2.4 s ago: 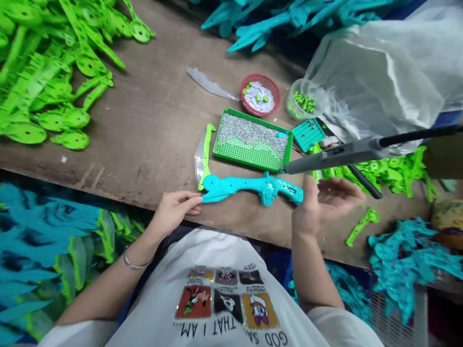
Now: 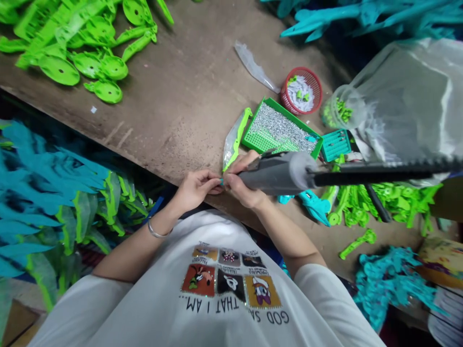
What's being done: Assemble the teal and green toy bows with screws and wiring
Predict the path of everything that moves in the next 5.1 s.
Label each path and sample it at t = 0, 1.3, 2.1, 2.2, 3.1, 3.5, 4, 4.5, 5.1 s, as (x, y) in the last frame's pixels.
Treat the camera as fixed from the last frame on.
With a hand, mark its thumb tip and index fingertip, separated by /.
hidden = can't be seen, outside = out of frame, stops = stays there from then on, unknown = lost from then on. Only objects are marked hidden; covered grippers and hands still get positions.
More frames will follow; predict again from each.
teal and green toy bow: (285, 199) (287, 181) (271, 175) (272, 174) (272, 174) (273, 177) (274, 174) (270, 175) (267, 176)
gray electric screwdriver: (276, 174) (379, 182) (380, 186) (381, 185) (364, 170) (359, 163) (338, 146) (368, 148) (370, 185)
left hand: (228, 180)/(220, 185) (309, 137)/(312, 141) (287, 181)/(285, 185) (288, 181)/(285, 186) (288, 186)/(282, 188) (284, 193)/(286, 187) (280, 189)/(283, 183) (275, 186)/(278, 176) (279, 189)/(278, 172)
right hand: (222, 175)/(230, 183) (392, 165)/(384, 164) (382, 173)/(368, 168) (383, 173)/(369, 169) (370, 160)/(358, 164) (369, 150)/(351, 151) (348, 133)/(337, 134) (367, 139)/(357, 136) (362, 174)/(354, 170)

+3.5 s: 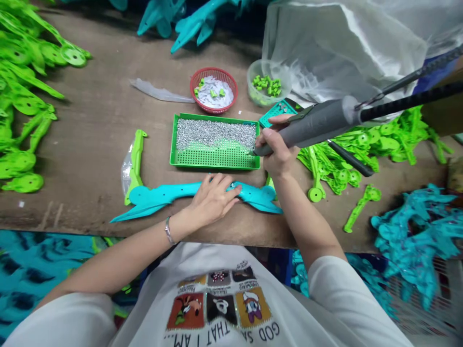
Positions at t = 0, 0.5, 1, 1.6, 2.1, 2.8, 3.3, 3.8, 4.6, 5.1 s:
gray electric screwdriver: (310, 126) (279, 119) (297, 112) (307, 154) (292, 119) (274, 114) (299, 144) (269, 166) (273, 115) (278, 112)
left hand: (237, 197)/(240, 188) (230, 195)/(231, 187) (226, 193)/(225, 181) (234, 193)/(225, 178) (232, 192)/(227, 173) (233, 193)/(227, 174) (231, 202)/(220, 181) (231, 203)/(221, 182) (220, 196)/(215, 182) (223, 198)/(216, 182)
right hand: (267, 126)/(266, 130) (244, 118)/(249, 118) (252, 120)/(256, 115) (256, 162)/(262, 155) (253, 120)/(255, 126) (241, 116)/(248, 118) (247, 150)/(256, 141) (221, 181)/(232, 175) (240, 119)/(248, 114) (242, 117)/(249, 114)

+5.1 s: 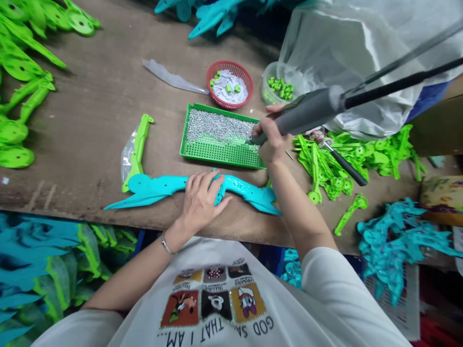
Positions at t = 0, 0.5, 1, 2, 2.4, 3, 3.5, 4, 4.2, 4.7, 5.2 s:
gray electric screwdriver: (301, 115) (308, 171) (299, 149) (284, 113) (335, 178) (305, 188) (326, 139) (290, 118) (288, 114) (359, 197) (328, 183)
right hand: (265, 115)/(269, 113) (260, 172)/(266, 164) unknown

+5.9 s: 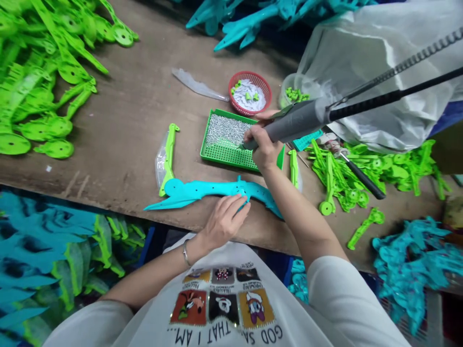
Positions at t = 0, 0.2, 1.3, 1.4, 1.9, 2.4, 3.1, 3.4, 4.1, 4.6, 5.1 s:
teal and green toy bow: (235, 190) (234, 190) (233, 191) (231, 190) (235, 192) (235, 191) (237, 194) (237, 193) (242, 189) (241, 188) (222, 189)
gray electric screwdriver: (292, 122) (283, 122) (278, 175) (272, 177) (295, 131) (284, 120) (306, 208) (300, 179) (289, 127) (298, 154) (260, 175)
left hand: (244, 214)/(251, 206) (241, 216)/(251, 209) (242, 211)/(239, 199) (242, 210)/(239, 199) (242, 211)/(239, 198) (242, 210)/(239, 198) (242, 211)/(238, 194) (241, 211)/(239, 194) (248, 213)/(253, 196) (245, 213)/(253, 200) (246, 213)/(251, 206)
right hand: (255, 123)/(254, 135) (248, 122)/(250, 131) (233, 182)/(243, 175) (230, 188)/(240, 180) (257, 126)/(256, 134) (248, 124)/(250, 131) (257, 205)/(264, 196) unknown

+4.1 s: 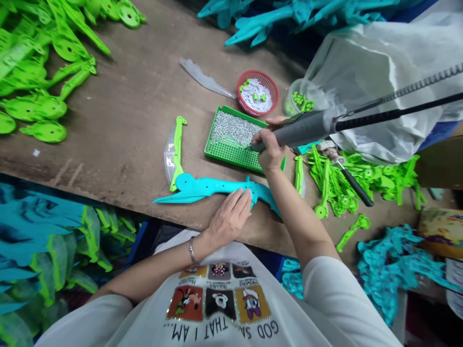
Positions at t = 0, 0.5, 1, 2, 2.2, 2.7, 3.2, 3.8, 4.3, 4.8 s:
teal and green toy bow: (244, 189) (242, 188) (222, 187) (243, 187) (244, 187) (215, 186) (242, 187) (244, 187) (230, 186) (208, 188)
gray electric screwdriver: (298, 131) (298, 164) (257, 178) (275, 118) (268, 144) (271, 132) (274, 124) (262, 113) (174, 155) (163, 162)
left hand: (248, 212)/(254, 196) (245, 212)/(254, 200) (246, 212)/(251, 206) (247, 211)/(254, 199) (247, 212)/(254, 199) (246, 215)/(252, 210) (247, 212)/(254, 199) (247, 213)/(254, 199) (248, 213)/(255, 204) (245, 215)/(250, 208)
right hand: (263, 126)/(260, 141) (261, 158)/(262, 154) (221, 190)/(227, 178) (248, 116)/(252, 131) (244, 144)/(249, 140) unknown

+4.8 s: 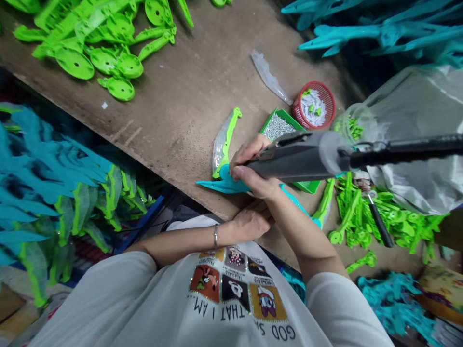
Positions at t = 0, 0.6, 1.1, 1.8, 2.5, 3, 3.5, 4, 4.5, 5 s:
teal and green toy bow: (235, 183) (274, 194) (274, 197) (302, 197) (287, 206) (275, 210) (272, 221) (248, 225) (237, 230) (232, 237)
gray electric screwdriver: (297, 159) (439, 199) (412, 209) (402, 198) stops
cloth-wrapped hammer with black handle: (374, 210) (374, 210) (374, 210) (374, 210) (374, 210) (374, 210) (374, 210) (372, 202) (385, 229) (327, 307)
left hand: (267, 219)/(273, 214) (272, 218)/(281, 207) (272, 216)/(286, 190) (285, 207)/(308, 175) (231, 190)/(238, 173) (241, 189)/(240, 181) (247, 203)/(272, 198) (235, 217)/(255, 207) (220, 225)/(245, 221) (218, 233)/(241, 226)
right hand: (231, 169)/(238, 167) (354, 177)/(354, 173) (347, 195)/(366, 186) (335, 241)/(340, 238) (314, 245)/(326, 248) (305, 242)/(315, 234) (295, 241)/(292, 233) (369, 210)/(370, 205) (379, 238)/(383, 230) (321, 314)/(322, 299)

